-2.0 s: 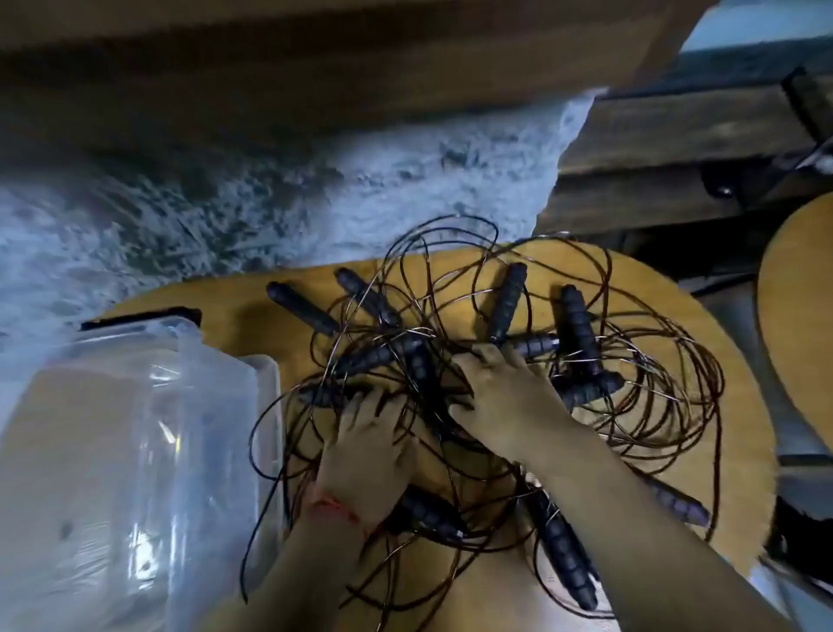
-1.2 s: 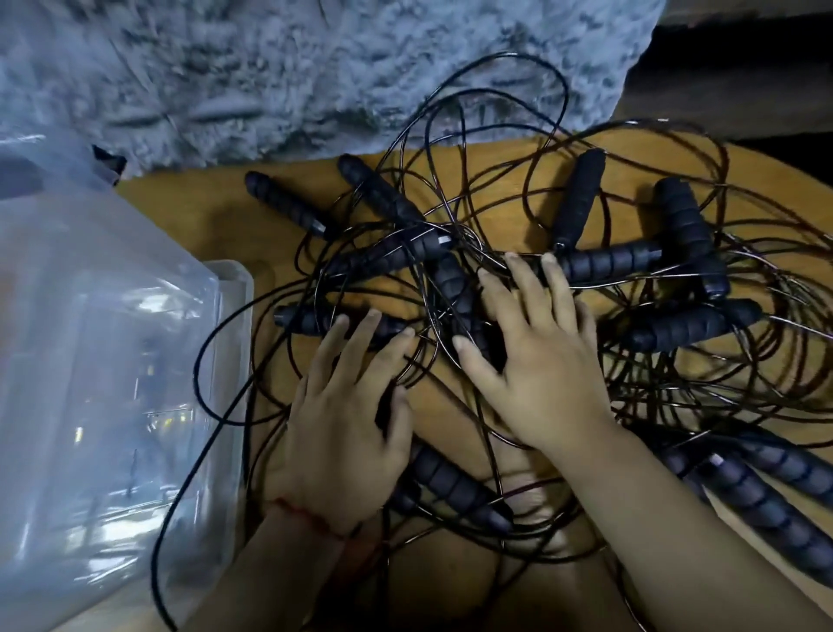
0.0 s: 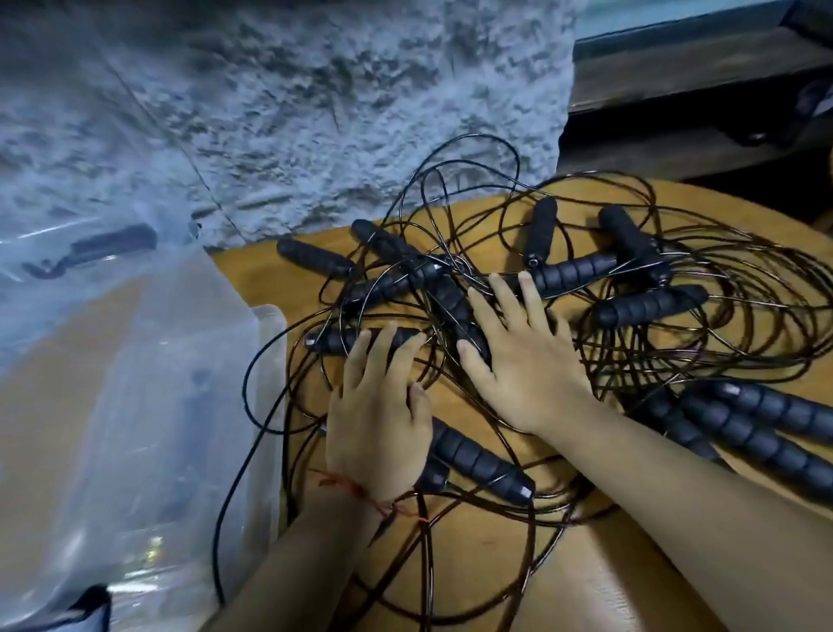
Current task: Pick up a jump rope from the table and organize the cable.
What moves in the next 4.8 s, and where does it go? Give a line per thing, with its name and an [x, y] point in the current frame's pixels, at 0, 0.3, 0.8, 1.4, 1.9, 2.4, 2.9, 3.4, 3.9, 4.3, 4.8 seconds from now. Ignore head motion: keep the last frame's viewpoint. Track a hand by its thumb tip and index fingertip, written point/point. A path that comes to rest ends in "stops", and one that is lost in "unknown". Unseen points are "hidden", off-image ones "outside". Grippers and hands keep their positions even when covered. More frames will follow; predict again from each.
black jump rope with foam handles: [431, 474] [431, 474] [431, 474] [431, 474] [431, 474] [431, 474] [431, 474] [431, 474] [431, 474] [431, 474] [382, 506]
left hand: [412, 384]/[414, 335] [410, 385]/[415, 335] [412, 402]/[410, 349] [411, 382]/[412, 343] [397, 491]/[402, 438] [408, 518]/[409, 458] [263, 556]/[310, 546] [362, 612]/[354, 551] [319, 591]/[324, 551] [362, 593]/[357, 533] [388, 541]/[388, 520]
right hand: [466, 337]/[479, 286] [461, 342]/[476, 293] [458, 356]/[476, 302] [457, 352]/[475, 311] [603, 428]/[593, 390] [624, 429]/[608, 400] [624, 433]/[608, 404] [585, 473]/[571, 419] [544, 517]/[524, 470] [502, 512]/[473, 485] [401, 508]/[430, 509]

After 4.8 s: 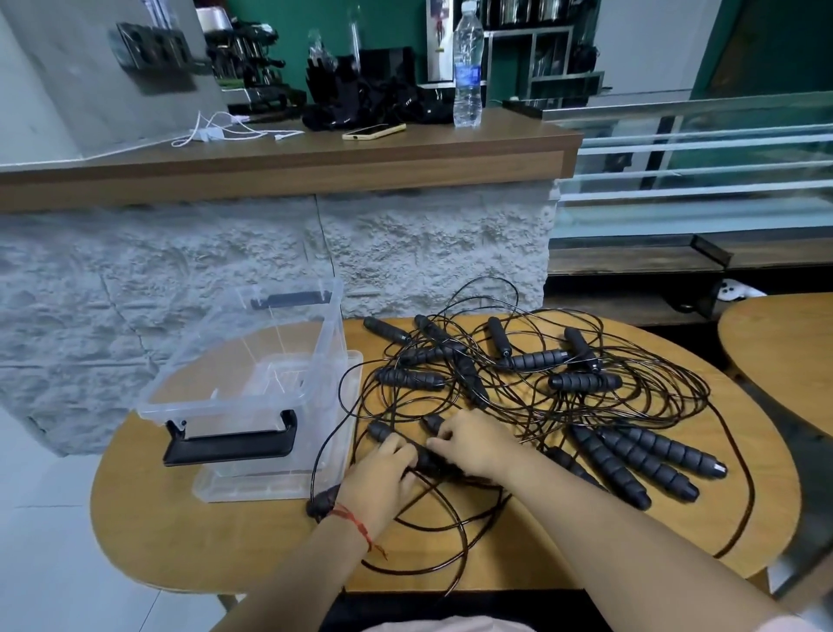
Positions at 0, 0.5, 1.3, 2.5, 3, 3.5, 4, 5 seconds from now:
black jump rope with foam handles: [414, 451] [418, 426] [399, 366] [457, 394] [290, 308] [411, 369] [419, 396] [433, 404]
left hand: [414, 470]/[415, 461] [408, 469]/[405, 462] [409, 345]/[411, 352] [476, 356]/[489, 360] [289, 259]/[287, 283] [453, 352]/[450, 364] [430, 341]/[431, 361] [478, 373]/[478, 388]
right hand: [427, 441]/[441, 453] [432, 444]/[442, 451] [438, 411]/[441, 428] [467, 363]/[460, 391] [551, 400]/[581, 429] [539, 333]/[520, 343] [440, 418]/[477, 448] [532, 345]/[524, 375]

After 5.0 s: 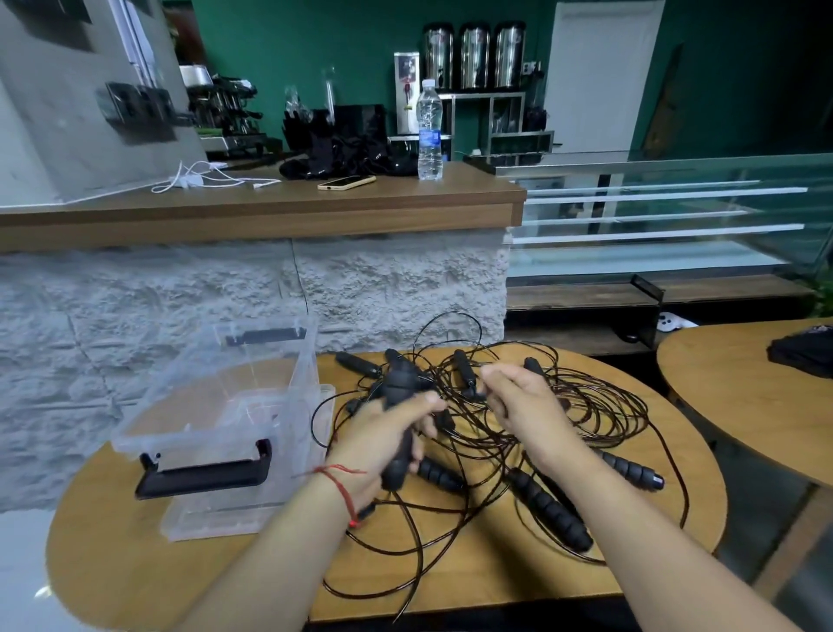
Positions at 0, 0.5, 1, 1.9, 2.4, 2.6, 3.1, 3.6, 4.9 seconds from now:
black jump rope with foam handles: [398, 424] [350, 388] [203, 317] [371, 386] [226, 332] [284, 357] [413, 428] [331, 387] [400, 427]
left hand: [437, 394]/[439, 409] [363, 338]/[359, 369] [198, 254]/[200, 289] [387, 334]/[387, 358] [230, 276]/[227, 307] [317, 316]/[307, 342] [430, 375]/[451, 395] [328, 331]/[334, 363] [409, 365]/[438, 385]
right hand: [484, 369]/[478, 396] [444, 445]/[472, 475] [524, 422]/[550, 450] [426, 420]/[462, 446] [523, 423]/[553, 452] [521, 397]/[518, 420] [418, 388]/[409, 413] [452, 445]/[480, 471] [403, 387]/[410, 404]

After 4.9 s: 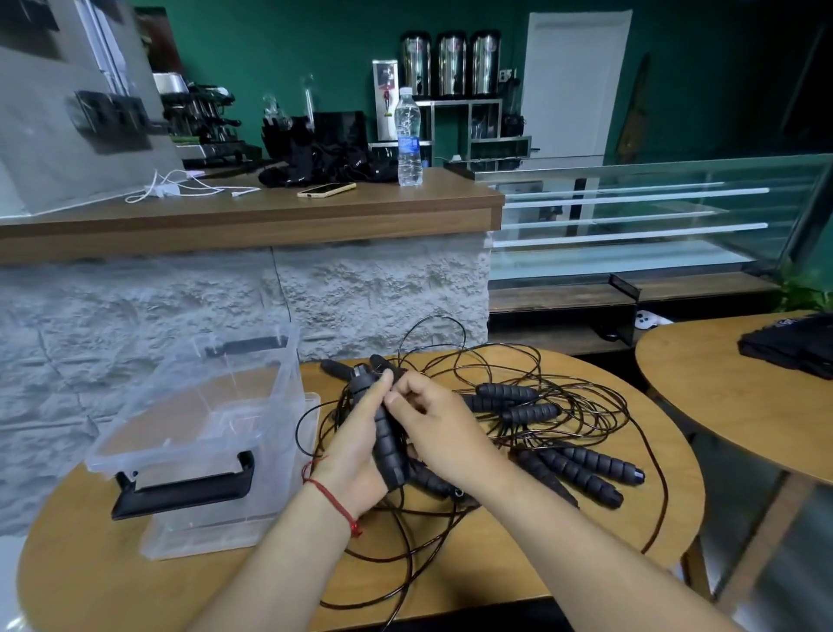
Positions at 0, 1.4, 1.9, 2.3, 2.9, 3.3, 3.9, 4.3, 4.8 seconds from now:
black jump rope with foam handles: [385, 433] [442, 441] [453, 467] [469, 458] [480, 422] [473, 423] [448, 419] [435, 403] [340, 441]
left hand: [393, 371]/[422, 389] [429, 418]/[404, 426] unknown
right hand: [388, 393]/[395, 409] [450, 447]/[431, 467] [451, 448]/[434, 456] [456, 464]/[448, 451] [474, 450]/[464, 424] [461, 436]/[456, 407] [440, 412]/[441, 384] [418, 400]/[423, 377] [469, 333]/[463, 342]

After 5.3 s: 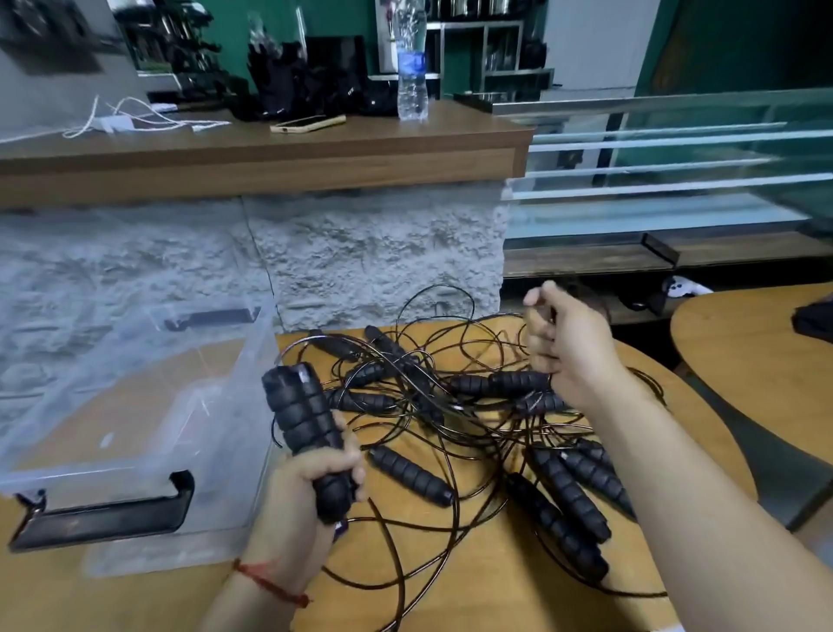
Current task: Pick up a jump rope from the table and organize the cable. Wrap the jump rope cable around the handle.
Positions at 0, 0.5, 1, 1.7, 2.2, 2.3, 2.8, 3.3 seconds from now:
black jump rope with foam handles: [312, 437] [373, 444] [393, 425] [368, 416] [361, 418] [348, 416] [341, 424] [386, 435]
left hand: [365, 463]/[353, 425] [376, 482]/[374, 441] [374, 458]/[379, 399] [416, 424]/[408, 412] [393, 412]/[391, 393] [392, 417]/[380, 396] [373, 435]/[354, 430] [400, 431]/[398, 431]
right hand: [547, 288]/[531, 303] [533, 347]/[556, 303] [420, 404]/[431, 427] [424, 397]/[427, 424] [409, 444]/[407, 448] [414, 451]/[421, 464] [431, 474]/[440, 474] [400, 446]/[428, 441]

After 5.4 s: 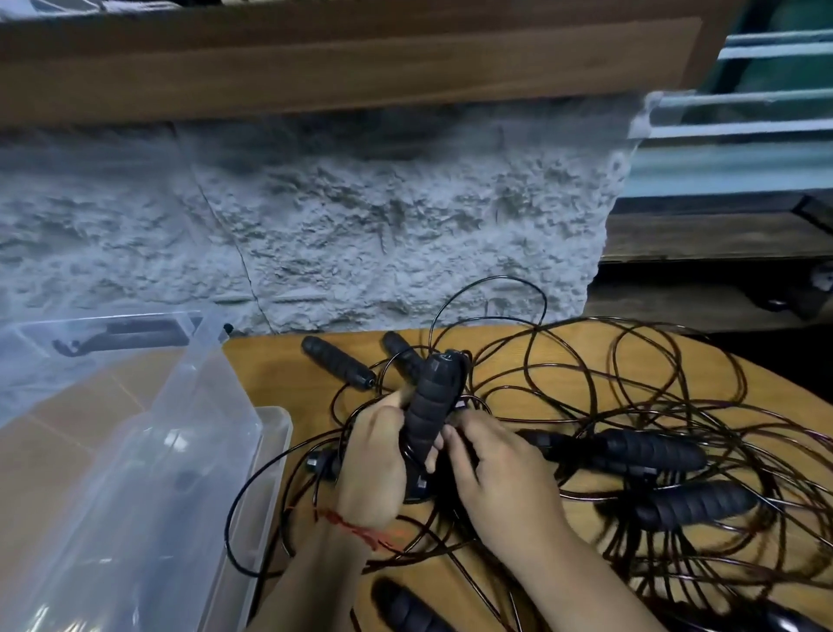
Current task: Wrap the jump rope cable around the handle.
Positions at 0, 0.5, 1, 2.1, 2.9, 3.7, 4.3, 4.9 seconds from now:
black jump rope with foam handles: [431, 407] [427, 402] [422, 399] [400, 381] [467, 411] [508, 503] [536, 544] [417, 395]
right hand: [448, 432]/[444, 437] [444, 431]/[448, 445] [406, 456]/[431, 461] [418, 463]/[425, 464] [452, 432]/[464, 450] [493, 461]/[498, 467] [489, 466]/[502, 482] [469, 418]/[456, 414]

